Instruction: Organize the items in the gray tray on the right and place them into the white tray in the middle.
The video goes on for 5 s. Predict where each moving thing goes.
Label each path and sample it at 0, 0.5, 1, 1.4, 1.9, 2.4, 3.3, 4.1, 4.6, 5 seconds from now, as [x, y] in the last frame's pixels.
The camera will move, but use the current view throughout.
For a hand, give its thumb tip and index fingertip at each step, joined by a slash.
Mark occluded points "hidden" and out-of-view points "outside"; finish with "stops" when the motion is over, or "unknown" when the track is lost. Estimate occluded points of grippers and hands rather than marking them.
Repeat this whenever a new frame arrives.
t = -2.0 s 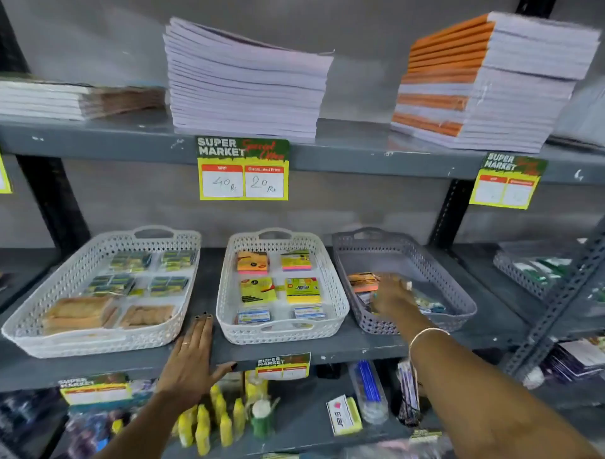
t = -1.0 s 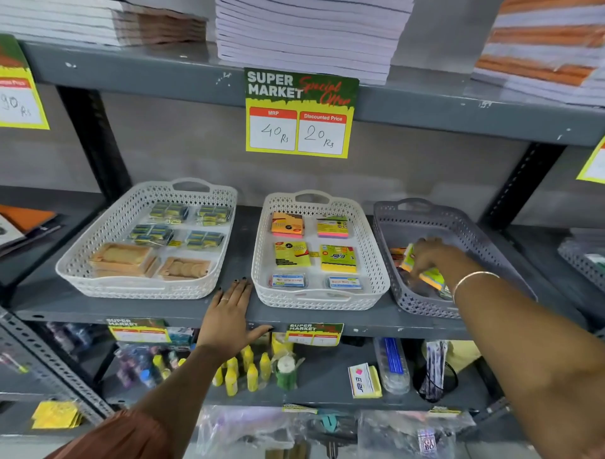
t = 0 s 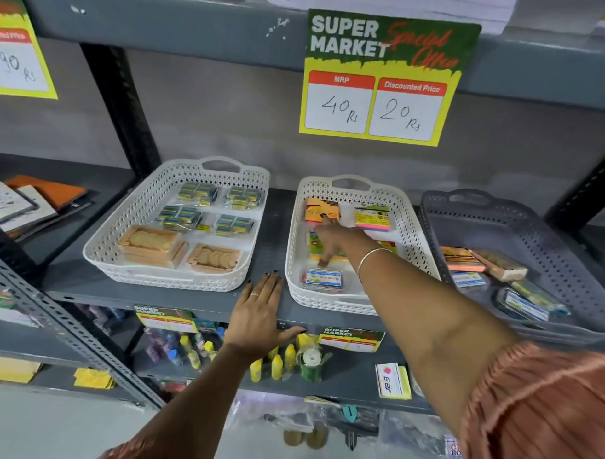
orange striped sticky note pack: [460, 258] [460, 258] [443, 255] [461, 251] [379, 236] [372, 253] [378, 250] stops
clear pin box with blue label: [468, 280] [468, 280] [468, 280] [468, 280] [468, 280] [468, 280] [464, 283] [382, 273] [388, 278] [388, 278]
right hand: [321, 267]/[316, 229] [442, 222]/[440, 218] [454, 260]/[446, 258] [459, 267]/[455, 237] [376, 248]/[379, 214] [378, 269]/[372, 236] [472, 286]/[461, 260] [387, 286]/[386, 266] [429, 240]/[431, 238] [502, 289]/[508, 277]

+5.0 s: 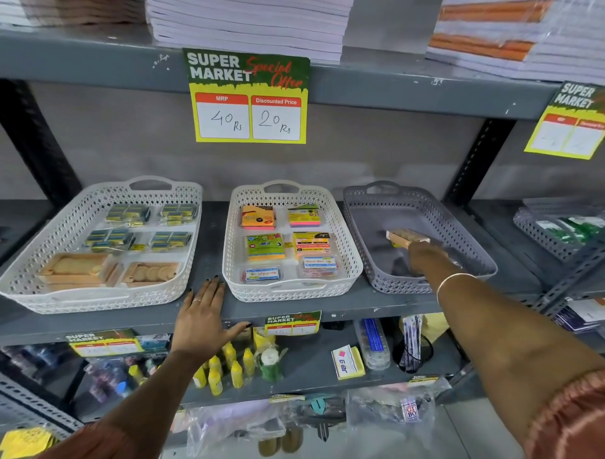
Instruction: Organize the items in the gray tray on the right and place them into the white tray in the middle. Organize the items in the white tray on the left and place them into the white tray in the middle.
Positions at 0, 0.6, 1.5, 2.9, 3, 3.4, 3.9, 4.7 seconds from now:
small wooden box: [406, 238] [406, 238] [406, 238] [399, 231] [398, 235] [390, 233] [292, 174] [135, 267]
left hand: [250, 314]/[218, 287] [250, 314]/[219, 288] [248, 319]/[219, 287] [341, 281]/[309, 263] [340, 281]/[308, 266] [342, 280]/[313, 252] [231, 267]/[197, 235] [121, 295]/[94, 261]
right hand: [413, 258]/[418, 248] [412, 259]/[412, 245] [250, 278]/[247, 253] [391, 235]/[407, 218] [399, 243]/[415, 223] [389, 241]/[405, 233] [285, 190]/[297, 179] [132, 280]/[148, 247]

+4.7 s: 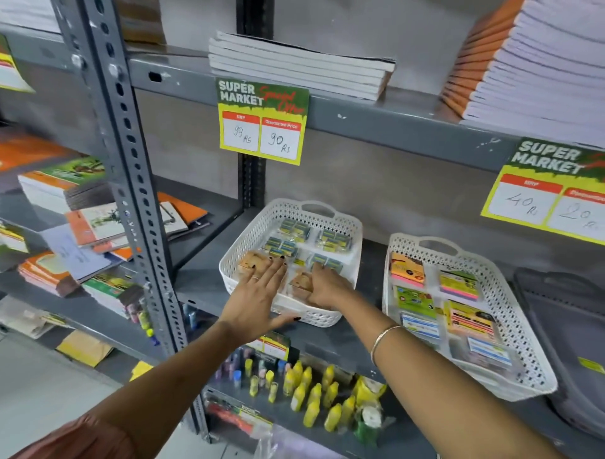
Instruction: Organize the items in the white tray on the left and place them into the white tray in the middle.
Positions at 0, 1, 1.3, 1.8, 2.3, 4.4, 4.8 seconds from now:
blue-green clip pack: hidden outside outside outside [376, 223] [327, 260] [319, 257]
left hand: [301, 309]/[280, 268] [457, 353]/[417, 314] [459, 353]/[419, 311] [451, 352]/[417, 306] [288, 288]/[263, 251] unknown
right hand: [300, 294]/[314, 268] outside outside [576, 361]/[596, 367] [371, 232]/[383, 219] [297, 301]/[301, 272] [317, 269]/[327, 253]

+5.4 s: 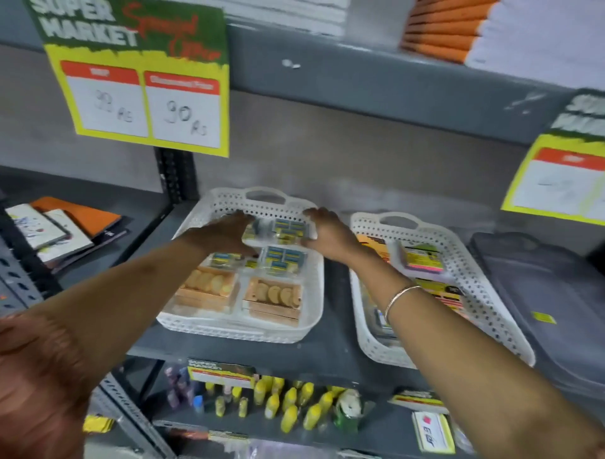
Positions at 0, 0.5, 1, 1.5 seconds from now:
orange striped sticky note pack: [441, 292] [441, 292] [441, 292] [422, 293]
clear pin box with blue label: [467, 334] [467, 336] [450, 327] [441, 330]
clear pin box with blue label: [384, 320] [396, 318] [393, 318] [373, 320]
left hand: [262, 248]/[256, 213] [406, 337]/[400, 295] [408, 332]/[398, 296] [379, 304]/[374, 279]
right hand: [304, 240]/[310, 211] [443, 338]/[432, 306] [441, 332]/[428, 301] [432, 317]/[417, 276]

